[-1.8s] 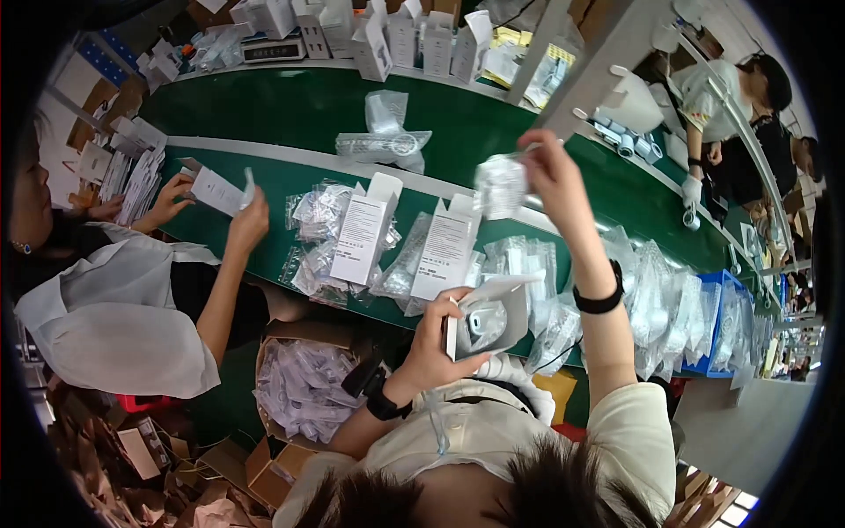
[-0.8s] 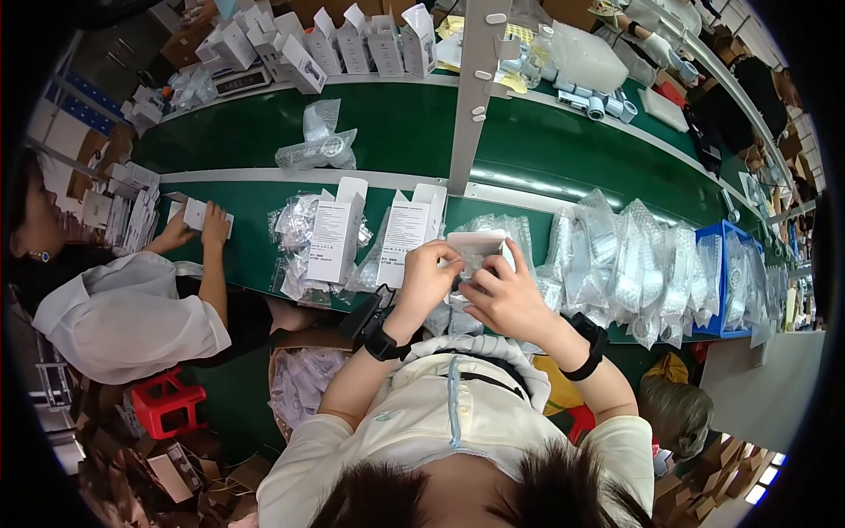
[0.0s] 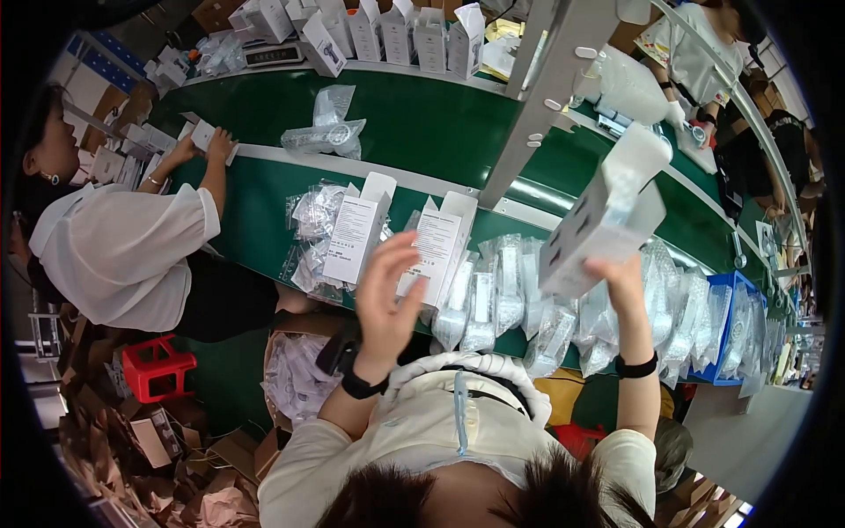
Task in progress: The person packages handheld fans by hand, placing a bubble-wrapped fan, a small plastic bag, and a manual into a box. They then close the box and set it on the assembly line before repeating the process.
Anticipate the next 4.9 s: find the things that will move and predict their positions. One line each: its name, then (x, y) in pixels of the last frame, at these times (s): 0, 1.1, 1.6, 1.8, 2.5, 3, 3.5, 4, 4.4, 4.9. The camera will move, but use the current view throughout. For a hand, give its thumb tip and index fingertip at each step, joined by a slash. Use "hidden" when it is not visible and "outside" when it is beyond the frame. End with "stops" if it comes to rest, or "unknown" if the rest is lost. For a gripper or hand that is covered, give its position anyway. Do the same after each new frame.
white product box: (603, 218) (429, 109) stops
white product box: (357, 232) (457, 288) (456, 290) (478, 283) (509, 293) (381, 346) (521, 302) (528, 279) (524, 264) (519, 260)
bubble-wrapped handheld fan: (533, 284) (533, 284) (539, 289) (573, 262) (516, 315) (377, 351) (509, 309) (528, 286) hidden hidden
small plastic accessory bag: hidden hidden hidden hidden hidden hidden (586, 200) (625, 243) (524, 299) (508, 294)
small plastic accessory bag: hidden hidden hidden hidden hidden hidden (543, 220) (561, 258) stops
left hand: (423, 278)/(414, 250) (465, 350)/(437, 293) (473, 338)/(439, 279) (487, 324)/(453, 274) (504, 355)/(481, 306) (394, 384)/(340, 359) (501, 344)/(481, 306) (522, 302)/(512, 287) (508, 284)/(506, 280) (504, 278)/(500, 276)
right hand: (584, 260)/(594, 222) (481, 346)/(501, 282) (527, 275)/(545, 251) (578, 247)/(605, 227) (534, 320)/(537, 300) (379, 214)/(379, 207) (578, 235)/(584, 200) (611, 264)/(621, 249) (545, 312)/(533, 303) (526, 309)/(522, 297)

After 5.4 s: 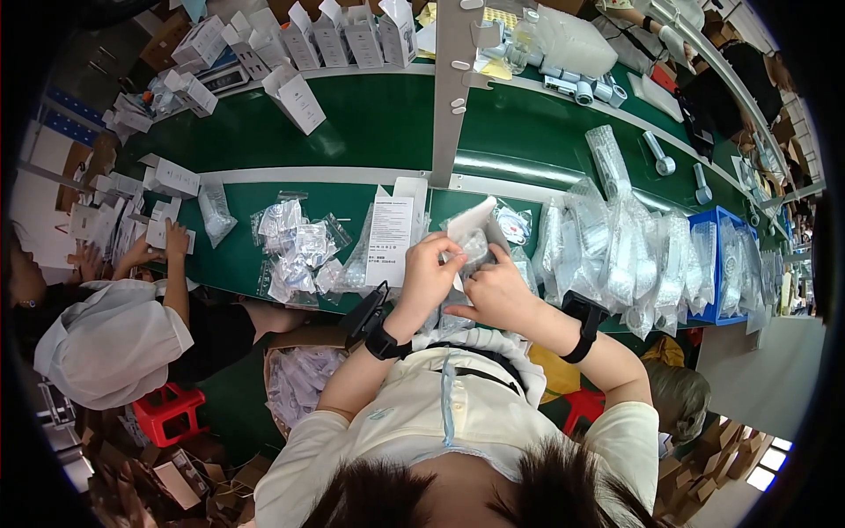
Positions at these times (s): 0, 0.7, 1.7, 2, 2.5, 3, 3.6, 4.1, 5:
white product box: (475, 244) (517, 101) (364, 102) stops
white product box: (393, 234) (395, 242) (437, 262) (453, 282) (441, 241) (440, 242) (448, 234) (474, 239) (509, 112)
bubble-wrapped handheld fan: (476, 256) (476, 256) (546, 236) (495, 210) (439, 253) (438, 251) (452, 249) (464, 248) hidden
small plastic accessory bag: (512, 223) (512, 223) (512, 223) (506, 221) (500, 219) (530, 201) (446, 252) hidden hidden
left hand: (456, 255)/(453, 254) (394, 224)/(379, 203) (437, 295)/(412, 245) (460, 292)/(421, 249) (449, 277)/(412, 245) (433, 256)/(427, 247) (435, 252)/(427, 246) (440, 243)/(432, 236) (386, 258)/(374, 235)
right hand: (478, 310)/(473, 289) (499, 121)/(537, 95) (556, 239)/(582, 206) (503, 223)/(544, 183) (509, 221)/(507, 201) (531, 219)/(540, 187) (456, 276)/(460, 245) (475, 275)/(490, 207) (492, 172)/(528, 151)

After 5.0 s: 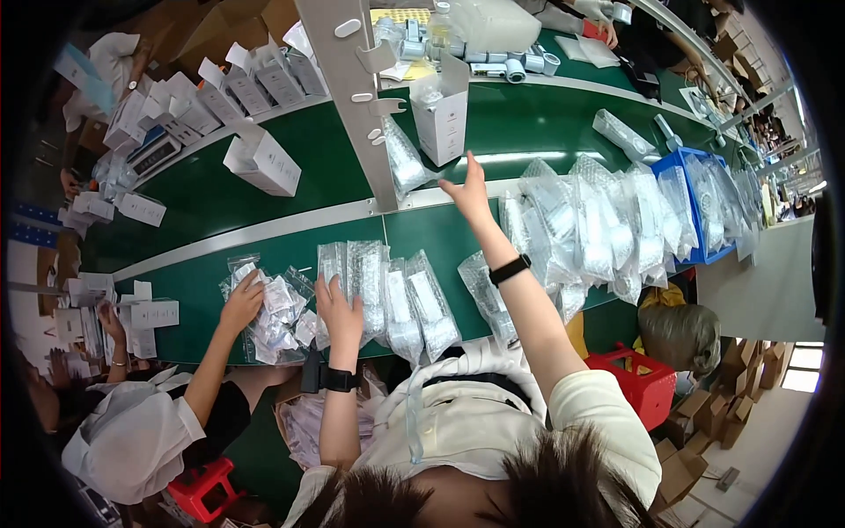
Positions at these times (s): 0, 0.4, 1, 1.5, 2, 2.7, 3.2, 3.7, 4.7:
white product box: hidden hidden hidden hidden hidden hidden (320, 461) (320, 461) (394, 290)
bubble-wrapped handheld fan: (486, 296) (486, 296) (488, 290) (488, 287) (468, 264) (484, 234) stops
bubble-wrapped handheld fan: (430, 305) (430, 305) (430, 305) (431, 288) (437, 287) (473, 280) (470, 273) stops
bubble-wrapped handheld fan: (401, 313) (401, 313) (401, 313) (401, 313) (401, 313) (439, 282) (441, 295) stops
bubble-wrapped handheld fan: (367, 288) (367, 288) (366, 289) (377, 265) (378, 252) (409, 265) (411, 249) stops
bubble-wrapped handheld fan: (331, 271) (331, 271) (332, 289) (339, 265) (339, 253) (375, 267) hidden hidden hidden
left hand: (354, 299)/(336, 280) (336, 287)/(308, 269) (379, 336)/(337, 308) (384, 311)/(346, 284) (365, 290)/(336, 261) (403, 305)/(380, 278) unknown
right hand: (437, 182)/(469, 149) (479, 289)/(481, 262) (449, 321)/(455, 279) (445, 330)/(446, 284) (469, 306)/(495, 273) (432, 334)/(424, 298) unknown

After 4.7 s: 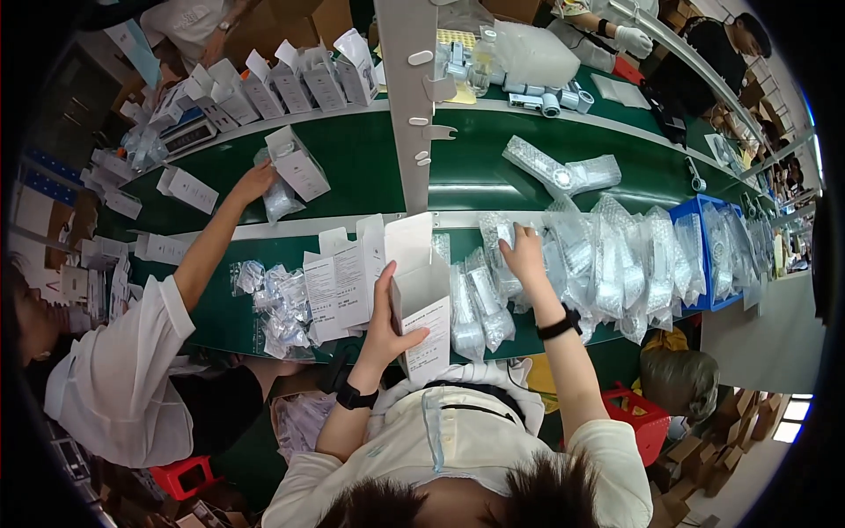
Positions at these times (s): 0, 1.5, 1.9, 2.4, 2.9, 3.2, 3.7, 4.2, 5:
white product box: (421, 301) (373, 360) (345, 382) (323, 365) (377, 342) (382, 344) (403, 333) (552, 132) (314, 217)
white product box: (355, 275) (355, 275) (355, 275) (355, 275) (355, 275) (355, 275) (355, 275) (372, 283) (447, 286)
bubble-wrapped handheld fan: (502, 257) (396, 310) (381, 367) (375, 350) hidden hidden hidden hidden hidden
small plastic accessory bag: hidden hidden hidden (286, 253) (379, 328) (387, 335) (427, 338) hidden hidden
left hand: (426, 327)/(391, 267) (418, 355)/(365, 329) (394, 388)/(349, 373) (384, 375)/(353, 364) (384, 335)/(379, 338) (375, 326)/(373, 335) (390, 326)/(388, 336) (371, 257)/(352, 240) (461, 320)/(406, 277)
right hand: (502, 242)/(517, 225) (433, 341)/(419, 312) (311, 277)/(298, 266) (310, 248)/(295, 224) (402, 333)/(393, 328) (416, 353)/(414, 344) (440, 360)/(439, 323) (530, 154)/(574, 155) (483, 293)/(469, 265)

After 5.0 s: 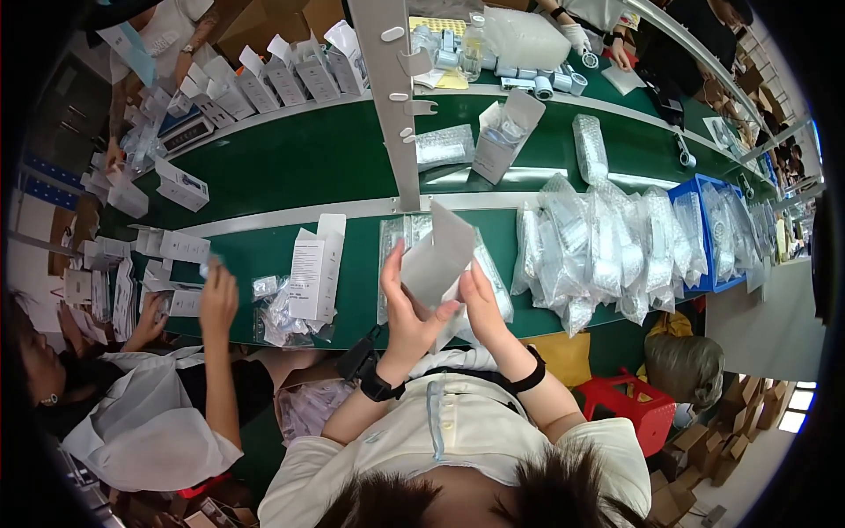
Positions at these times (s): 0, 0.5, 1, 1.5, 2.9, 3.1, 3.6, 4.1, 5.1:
white product box: (437, 264) (433, 297) (449, 305) (377, 306) (330, 315) (336, 319) (341, 320) (340, 310) (355, 334)
bubble-wrapped handheld fan: (492, 280) (487, 285) (539, 239) (393, 276) (332, 319) (337, 324) (346, 320) hidden hidden
small plastic accessory bag: hidden hidden hidden hidden (372, 321) (370, 318) (365, 312) (366, 328) (367, 360)
left hand: (451, 297)/(393, 254) (436, 320)/(406, 273) (465, 328)/(433, 283) (417, 312)/(369, 300) (335, 324)/(323, 312) (339, 326)/(329, 315) (344, 328)/(333, 318) (327, 321)/(325, 316) (334, 336)/(328, 336)
right hand: (474, 270)/(460, 244) (475, 276)/(490, 251) (561, 232)/(593, 207) (414, 300)/(409, 280) (371, 297)/(346, 285) (372, 313)/(360, 311) (375, 309)/(359, 307) (354, 350)/(345, 349) (409, 363)/(388, 317)

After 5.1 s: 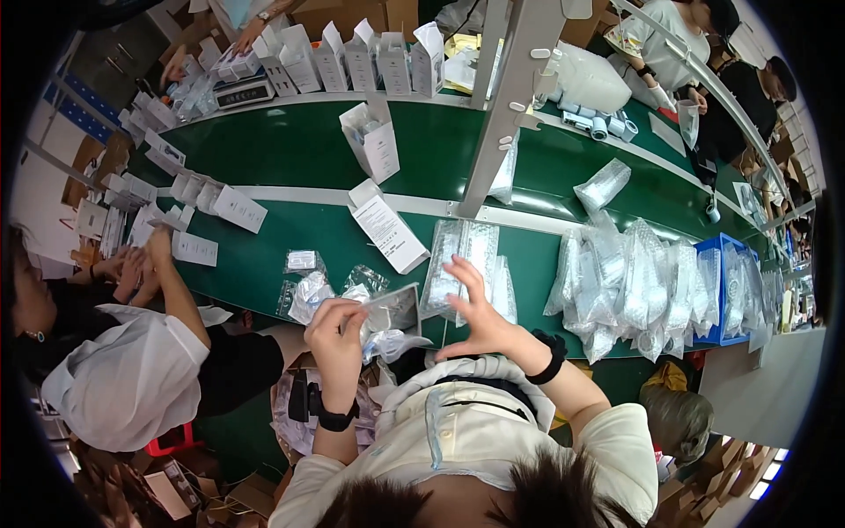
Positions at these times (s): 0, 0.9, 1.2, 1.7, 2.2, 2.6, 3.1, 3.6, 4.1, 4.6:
white product box: (391, 313) hidden hidden (489, 138) stops
white product box: (388, 228) (369, 232) (386, 240) (395, 263) (482, 310) (495, 311) (506, 286) (337, 390) (530, 325) (550, 291)
bubble-wrapped handheld fan: (502, 290) (502, 290) (502, 290) (502, 290) (508, 307) (589, 293) (537, 285) (337, 390) (536, 329) (561, 293)
small plastic accessory bag: hidden hidden hidden hidden (377, 299) (377, 299) (377, 299) (362, 300) (583, 251) (577, 310)
left hand: (364, 315)/(358, 313) (375, 238)/(351, 231) (401, 259)/(360, 246) (411, 298)/(354, 273) (489, 352)/(467, 296) (493, 341)/(476, 290) (520, 323)/(489, 298) (351, 421)/(301, 401) (520, 357)/(499, 324) (541, 301)/(542, 289)
right hand: (433, 358)/(428, 302) (528, 151)/(557, 125) (513, 151)/(515, 130) (519, 143)/(519, 131) (495, 302)/(517, 267) (585, 289)/(599, 262) (533, 293)/(535, 272) (361, 304)/(348, 292) (573, 250)/(586, 227) (584, 324)/(577, 314)

